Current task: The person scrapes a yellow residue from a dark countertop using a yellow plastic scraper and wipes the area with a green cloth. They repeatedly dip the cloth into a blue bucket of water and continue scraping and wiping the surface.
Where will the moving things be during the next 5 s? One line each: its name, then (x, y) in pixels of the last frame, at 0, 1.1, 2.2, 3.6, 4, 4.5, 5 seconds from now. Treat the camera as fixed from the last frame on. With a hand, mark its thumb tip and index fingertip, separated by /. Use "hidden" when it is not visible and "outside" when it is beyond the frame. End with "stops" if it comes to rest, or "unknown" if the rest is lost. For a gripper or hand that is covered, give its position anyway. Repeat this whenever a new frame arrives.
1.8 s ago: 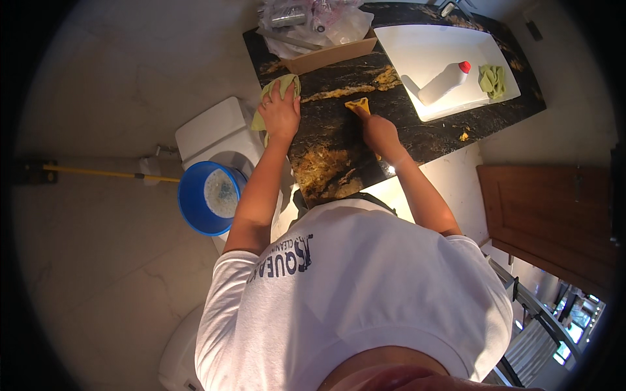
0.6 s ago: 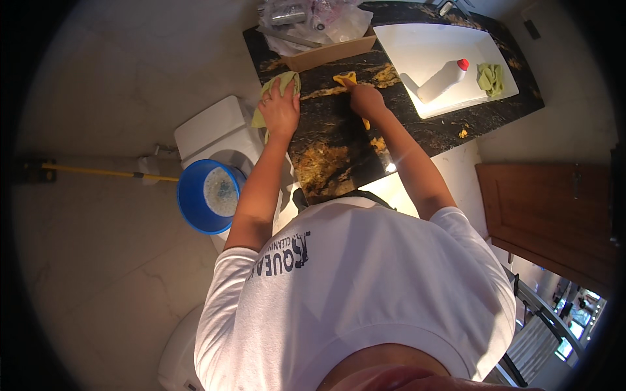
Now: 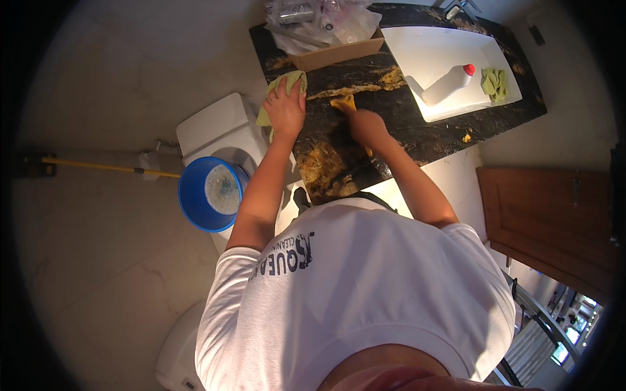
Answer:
yellow plastic scraper: (348, 108) (352, 105) (355, 123) (332, 109) (324, 100) (322, 105) (316, 104)
right hand: (357, 125)/(343, 104) (359, 123)/(349, 101) (361, 136)/(349, 115) (341, 126)/(326, 104) (334, 119)/(318, 100) (333, 124)/(318, 104) (326, 123)/(312, 102)

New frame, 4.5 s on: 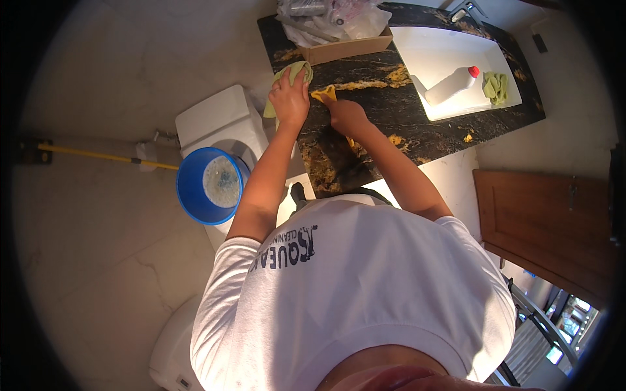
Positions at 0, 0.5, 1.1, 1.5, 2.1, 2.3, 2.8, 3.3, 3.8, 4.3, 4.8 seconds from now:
yellow plastic scraper: (328, 99) (322, 97) (326, 121) (320, 106) (319, 125) (311, 108) (307, 104) (304, 102) (299, 97) (303, 117) (308, 123)
green cleaning cloth: (289, 82) (284, 78) (289, 115) (291, 143) (283, 156) (279, 160) (273, 162) (267, 167) (265, 170) (270, 169) (274, 167)
left hand: (305, 84)/(302, 70) (286, 82)/(276, 71) (281, 106)/(277, 102) (275, 129)/(285, 125) (265, 142)/(279, 136) (259, 146)/(273, 140) (254, 150)/(267, 144) (247, 153)/(263, 146) (245, 156)/(261, 149) (251, 156)/(265, 150) (256, 153)/(268, 147)
right hand: (338, 119)/(324, 98) (332, 117)/(318, 95) (335, 138)/(320, 113) (329, 126)/(316, 103) (328, 142)/(311, 117) (321, 129)/(305, 104) (316, 123)/(300, 100) (311, 119)/(300, 100) (304, 112)/(295, 94) (313, 132)/(294, 110) (315, 146)/(302, 120)

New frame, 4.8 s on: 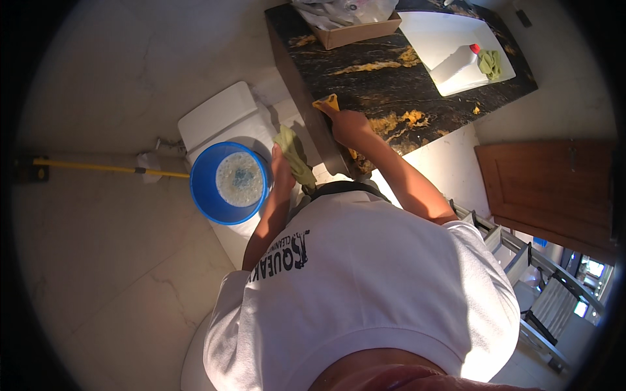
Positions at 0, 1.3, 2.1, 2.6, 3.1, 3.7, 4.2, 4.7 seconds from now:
yellow plastic scraper: (330, 107) (329, 109) (324, 112) (403, 127) (430, 143) (461, 121) (427, 101) (420, 114)
green cleaning cloth: (294, 156) (293, 155) (292, 154) (346, 133) (266, 83) (402, 70) (364, 64) (364, 64)
left hand: (274, 144)/(285, 137) (274, 144)/(285, 138) (272, 142)/(283, 135) (348, 146)/(347, 128) (259, 83)/(244, 79) (424, 85)/(424, 72) (332, 36)/(314, 33) (310, 34)/(307, 37)
right hand: (339, 128)/(323, 104) (336, 126)/(325, 110) (332, 131)/(324, 122) (408, 131)/(395, 113) (430, 142)/(425, 123) (462, 130)/(460, 112) (431, 108)/(425, 89) (424, 119)/(419, 101)

